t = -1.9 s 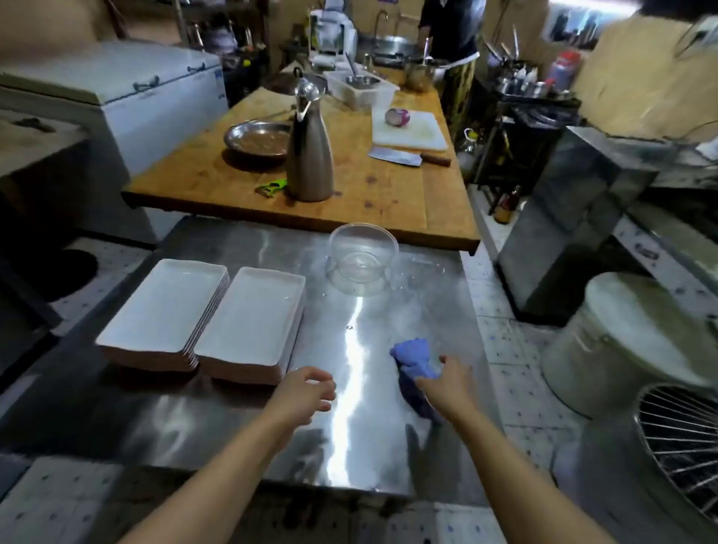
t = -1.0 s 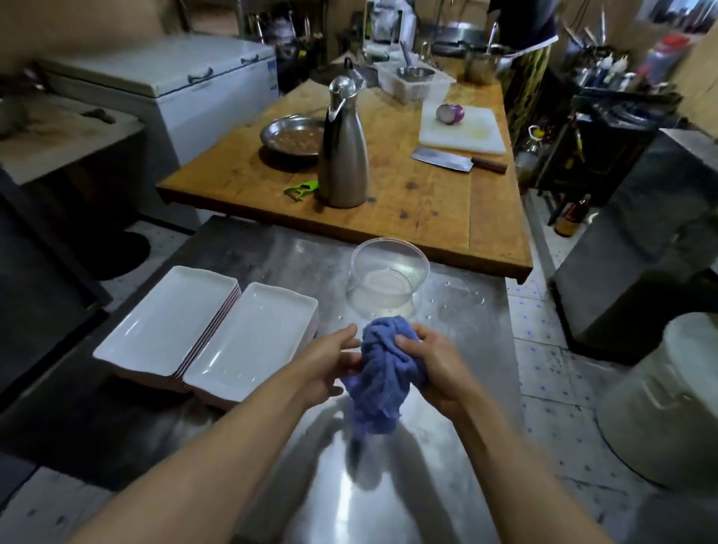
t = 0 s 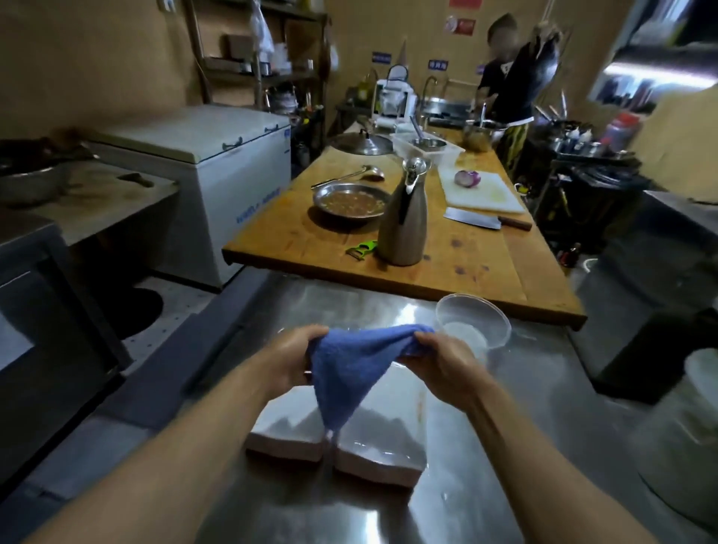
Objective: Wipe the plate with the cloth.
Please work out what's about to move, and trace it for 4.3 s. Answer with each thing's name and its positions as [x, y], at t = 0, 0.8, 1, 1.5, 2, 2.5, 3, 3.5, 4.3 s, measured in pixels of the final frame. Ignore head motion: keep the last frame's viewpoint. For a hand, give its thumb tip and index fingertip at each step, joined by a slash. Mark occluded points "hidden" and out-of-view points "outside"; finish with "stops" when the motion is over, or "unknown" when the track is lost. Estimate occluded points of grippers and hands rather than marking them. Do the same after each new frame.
blue cloth: [353, 365] [388, 365] [390, 379] [399, 362] [390, 357] [405, 396] [376, 404] [370, 363] [406, 372]
left hand: [329, 332]/[335, 341] [329, 349]/[343, 341] [332, 337]/[329, 344] [382, 323]/[394, 337] [369, 328]/[384, 329] [352, 387]/[348, 376] [347, 396]/[346, 388] [346, 397]/[346, 386] [345, 402]/[344, 390]
right hand: [408, 338]/[390, 334] [426, 351]/[423, 354] [430, 379]/[434, 357] [415, 329]/[408, 342] [390, 349]/[398, 334] [419, 383]/[425, 381] [384, 411]/[376, 389] [370, 375]/[367, 356] [403, 387]/[409, 363]

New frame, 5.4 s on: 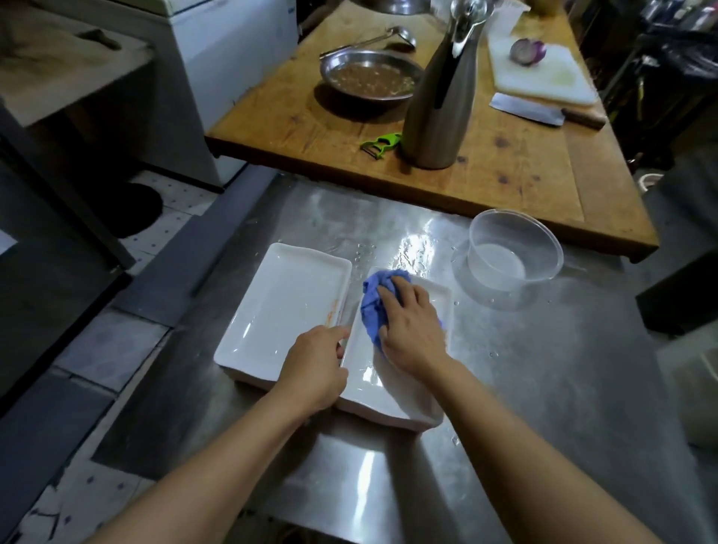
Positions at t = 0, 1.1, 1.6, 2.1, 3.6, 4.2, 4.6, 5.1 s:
blue cloth: [380, 299] [420, 376] [384, 326] [371, 361] [485, 311] [533, 285] [593, 260] [491, 168]
white rectangular plate with red underside: [394, 350] [394, 350] [394, 350] [394, 350] [415, 302] [463, 255] [484, 267] [469, 308]
left hand: [344, 362]/[354, 324] [341, 365]/[344, 337] [348, 362]/[346, 336] [347, 360]/[346, 343] [333, 295]/[364, 267] [378, 172]/[402, 243] [423, 182]/[440, 212] [429, 197]/[438, 220]
right hand: [381, 314]/[381, 280] [426, 414]/[430, 395] [392, 350]/[382, 334] [381, 384]/[365, 360] [515, 311]/[494, 282] [534, 290]/[518, 255] [585, 226]/[561, 203] [518, 193]/[498, 143]

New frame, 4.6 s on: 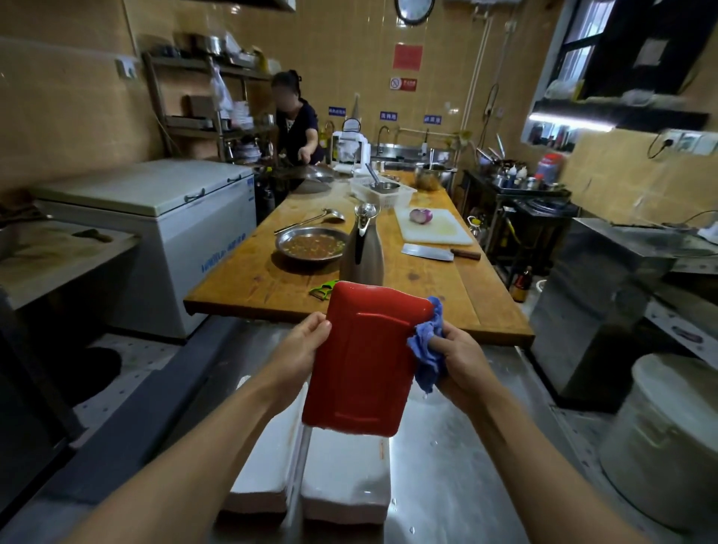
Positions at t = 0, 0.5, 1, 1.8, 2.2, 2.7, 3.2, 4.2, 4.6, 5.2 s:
blue cloth: [427, 348] [365, 309] [330, 364] [389, 355] [360, 312] [371, 418] [471, 429] [571, 528] [555, 509] [472, 456]
white rectangular plate with red underside: [367, 359] [365, 384] [354, 377] [357, 366] [372, 386] [355, 375] [389, 396] [497, 483] [487, 490] [483, 487]
left hand: [331, 320]/[344, 334] [338, 326]/[343, 338] [316, 339]/[339, 342] [315, 326]/[326, 327] [330, 334]/[339, 338] [320, 333]/[326, 338] [375, 347]/[379, 356] [480, 494]/[475, 467] [451, 492]/[451, 468] [382, 465]/[381, 435]
right hand: [418, 330]/[405, 321] [380, 319]/[366, 296] [337, 388]/[326, 372] [394, 366]/[386, 334] [371, 322]/[359, 295] [378, 440]/[366, 416] [481, 417]/[470, 404] [556, 515]/[550, 507] [538, 503]/[550, 508] [475, 454]/[469, 448]

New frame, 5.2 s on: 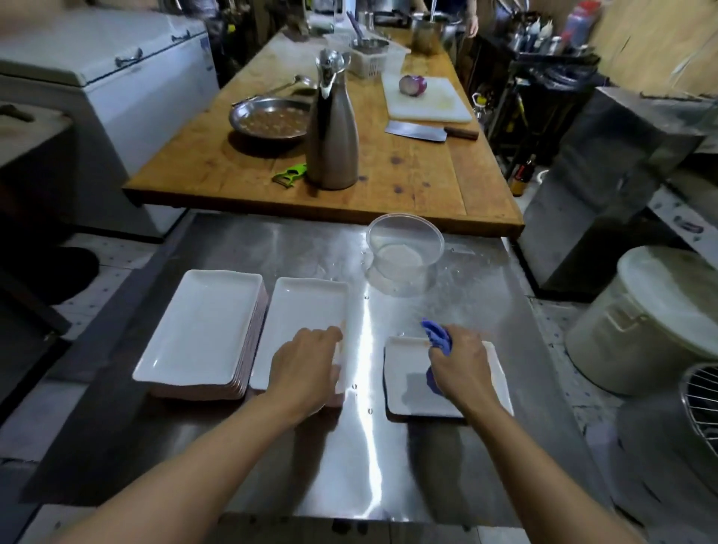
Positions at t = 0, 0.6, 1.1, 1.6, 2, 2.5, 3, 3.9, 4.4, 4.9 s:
blue cloth: [436, 348] [289, 353] [281, 337] [289, 299] [326, 294] [307, 297] [322, 310] [267, 370] [307, 319] [285, 350]
left hand: [337, 358]/[339, 329] [245, 362]/[254, 349] [250, 354]/[252, 334] [269, 336]/[263, 325] [268, 336]/[264, 316] [266, 333]/[264, 317] [264, 339]/[262, 322] [245, 362]/[254, 339] [257, 353]/[257, 338] [263, 347]/[257, 343]
right hand: [439, 346]/[434, 340] [286, 374]/[289, 350] [282, 356]/[274, 339] [292, 310]/[286, 294] [334, 302]/[335, 293] [308, 307]/[306, 291] [324, 320]/[322, 312] [269, 391]/[259, 371] [311, 335]/[306, 308] [292, 373]/[276, 358]

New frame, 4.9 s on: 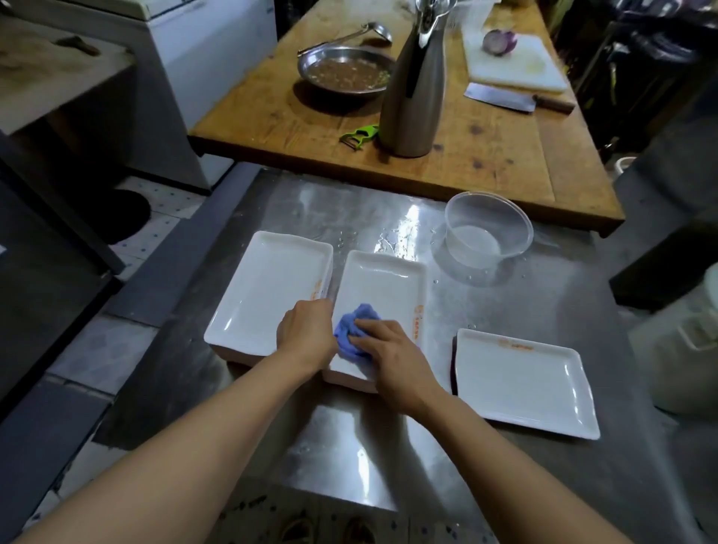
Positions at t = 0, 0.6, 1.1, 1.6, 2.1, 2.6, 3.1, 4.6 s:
blue cloth: [355, 331] [414, 341] [458, 299] [464, 248] [520, 263] [566, 181] [458, 88] [394, 269]
white rectangular plate with red underside: [378, 314] [377, 316] [393, 289] [400, 230] [439, 209] [440, 232] [446, 258] [418, 215]
left hand: [330, 324]/[325, 319] [330, 332]/[325, 327] [333, 287]/[335, 294] [334, 195]/[350, 229] [358, 165]/[395, 191] [388, 208]/[410, 221] [405, 217]/[416, 236] [362, 201]/[381, 209]
right hand: [361, 357]/[344, 338] [444, 358]/[413, 346] [478, 317]/[454, 290] [468, 256]/[454, 230] [514, 223]/[494, 214] [584, 169]/[572, 145] [478, 128]/[456, 80] [410, 311]/[391, 277]

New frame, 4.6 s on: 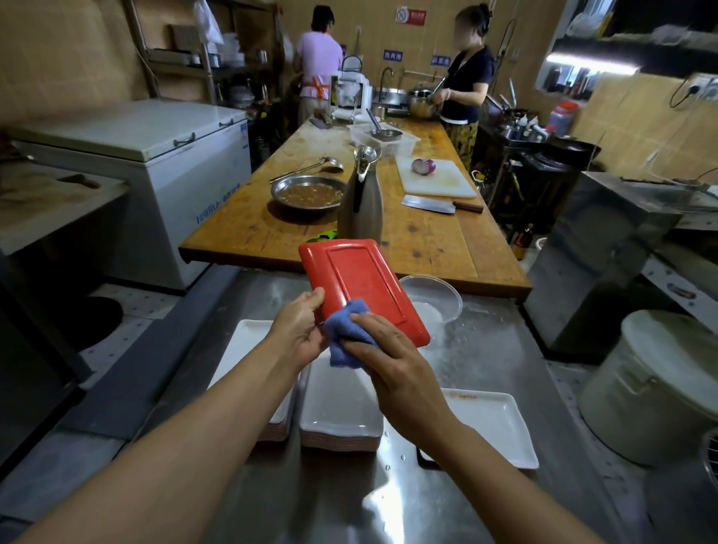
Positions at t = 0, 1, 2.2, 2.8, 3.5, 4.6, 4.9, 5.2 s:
blue cloth: [347, 331] [380, 253] [474, 390] [567, 445] [559, 434] [442, 399] [362, 397] [341, 402]
white rectangular plate with red underside: [363, 295] [390, 337] [415, 344] [469, 392] [473, 425] [479, 426] stops
left hand: [324, 289]/[338, 293] [357, 315]/[360, 316] [398, 326]/[398, 332] [447, 433]/[468, 425] [478, 465]/[484, 459] [372, 406]/[363, 378] [302, 413]/[302, 390] [292, 415]/[299, 384]
right hand: [360, 359]/[345, 337] [392, 273]/[376, 250] [491, 398]/[472, 375] [539, 417]/[554, 425] [550, 433]/[555, 443] [433, 381]/[432, 392] [372, 406]/[354, 398] [346, 419]/[340, 411]

